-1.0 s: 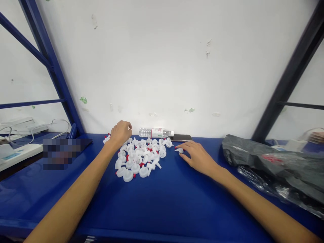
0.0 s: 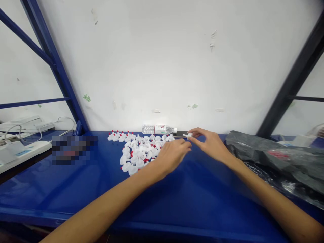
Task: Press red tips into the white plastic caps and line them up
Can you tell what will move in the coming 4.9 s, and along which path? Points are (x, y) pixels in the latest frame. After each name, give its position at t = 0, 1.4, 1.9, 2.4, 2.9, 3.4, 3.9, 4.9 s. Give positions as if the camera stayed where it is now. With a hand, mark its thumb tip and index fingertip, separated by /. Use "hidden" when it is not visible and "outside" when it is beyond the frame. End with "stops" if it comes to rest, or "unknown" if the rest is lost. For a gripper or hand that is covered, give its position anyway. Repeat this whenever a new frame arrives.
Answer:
white plastic nozzle cap: (190, 136) (185, 140) (185, 139) (136, 131) hidden hidden hidden (133, 137)
small red tip: hidden hidden (180, 139) hidden hidden hidden hidden (133, 132)
left hand: (190, 151)/(189, 150) (183, 143)/(183, 141) (183, 137)/(182, 138) (133, 129)/(134, 131) (130, 135)/(132, 136) (133, 136)/(132, 133) (137, 133)/(138, 133) (167, 129)/(165, 136)
right hand: (190, 137)/(188, 134) (188, 140)/(183, 136) (188, 138)/(183, 135) (185, 140)/(180, 138) (186, 139)/(179, 140) (185, 140)/(177, 142) (185, 141)/(177, 143) (181, 144)/(178, 141)

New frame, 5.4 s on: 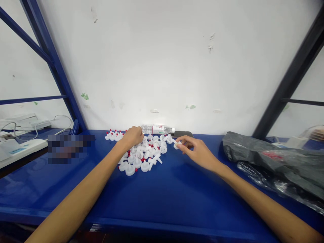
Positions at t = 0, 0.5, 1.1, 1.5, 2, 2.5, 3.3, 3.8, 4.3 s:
white plastic nozzle cap: (177, 144) (177, 146) (176, 146) (177, 146) (178, 144) (179, 143) (101, 143) (103, 141) hidden
left hand: (143, 135)/(142, 138) (142, 139)/(140, 139) (145, 141)/(142, 140) (147, 133)/(148, 135) (173, 139)/(175, 142) (176, 141)/(178, 141) (103, 141)/(103, 135) (108, 138)/(101, 134) unknown
right hand: (178, 145)/(175, 144) (178, 145)/(175, 145) (177, 146)/(175, 145) (178, 144)/(176, 145) (177, 146)/(177, 140) (178, 145)/(178, 139) (185, 138)/(181, 134) (184, 139)/(179, 137) (183, 140)/(179, 140)

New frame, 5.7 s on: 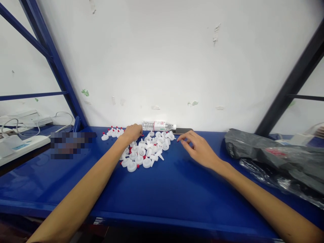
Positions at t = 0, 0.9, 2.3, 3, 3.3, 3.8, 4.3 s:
white plastic nozzle cap: (159, 154) (167, 157) (179, 141) (128, 140) (111, 139) stops
right hand: (183, 142)/(178, 142) (169, 161)/(164, 159) (177, 144)/(179, 142) (184, 135)/(180, 132) (181, 140)/(177, 135) (179, 142)/(174, 138) (166, 166)/(156, 152)

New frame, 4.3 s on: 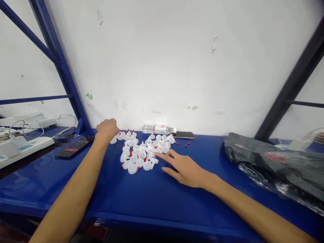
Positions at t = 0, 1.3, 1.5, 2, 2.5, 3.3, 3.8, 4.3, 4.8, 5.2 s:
white plastic nozzle cap: (154, 161) (154, 161) (167, 209) (163, 174) (157, 165) (163, 174) (161, 170) (161, 169) (125, 129) (117, 140)
small red tip: hidden hidden hidden hidden hidden (165, 163) (168, 160) (164, 160) (126, 121) hidden
left hand: (119, 132)/(117, 128) (167, 140)/(162, 146) (185, 230)/(182, 198) (166, 185)/(176, 177) (162, 167)/(163, 160) (168, 176)/(161, 153) (169, 172)/(166, 153) (170, 172)/(167, 157) (133, 130)/(130, 123) (120, 142)/(121, 138)
right hand: (166, 168)/(156, 154) (187, 145)/(186, 142) (185, 146)/(185, 143) (186, 146)/(185, 146) (185, 146)/(180, 144) (168, 166)/(166, 160) (167, 166)/(167, 159) (171, 155)/(169, 150) (176, 147)/(174, 148) (175, 149)/(173, 150)

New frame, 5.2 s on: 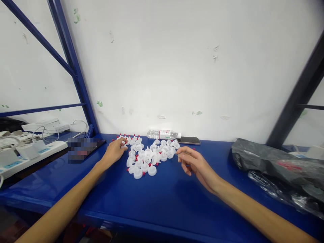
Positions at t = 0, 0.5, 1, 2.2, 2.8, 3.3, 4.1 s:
left hand: (126, 147)/(127, 142) (131, 143)/(131, 141) (136, 146)/(134, 149) (129, 147)/(132, 146) (129, 145)/(131, 146) (166, 166)/(173, 165) (168, 161)/(172, 159)
right hand: (180, 154)/(177, 155) (179, 155)/(178, 156) (177, 156)/(177, 157) (177, 158)/(171, 160) (173, 162)/(171, 156) (169, 171)/(170, 154) (170, 168)/(171, 151)

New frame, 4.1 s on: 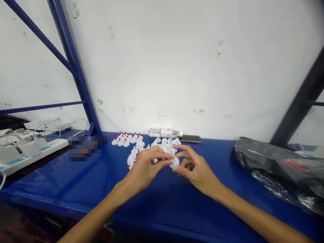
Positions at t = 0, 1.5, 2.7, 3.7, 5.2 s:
left hand: (169, 159)/(173, 157) (134, 141)/(132, 139) (134, 144)/(137, 146) (138, 142)/(140, 145) (145, 136)/(143, 139)
right hand: (172, 166)/(172, 149) (180, 155)/(174, 151) (180, 155)/(173, 153) (178, 158)/(172, 157) (184, 145)/(180, 143)

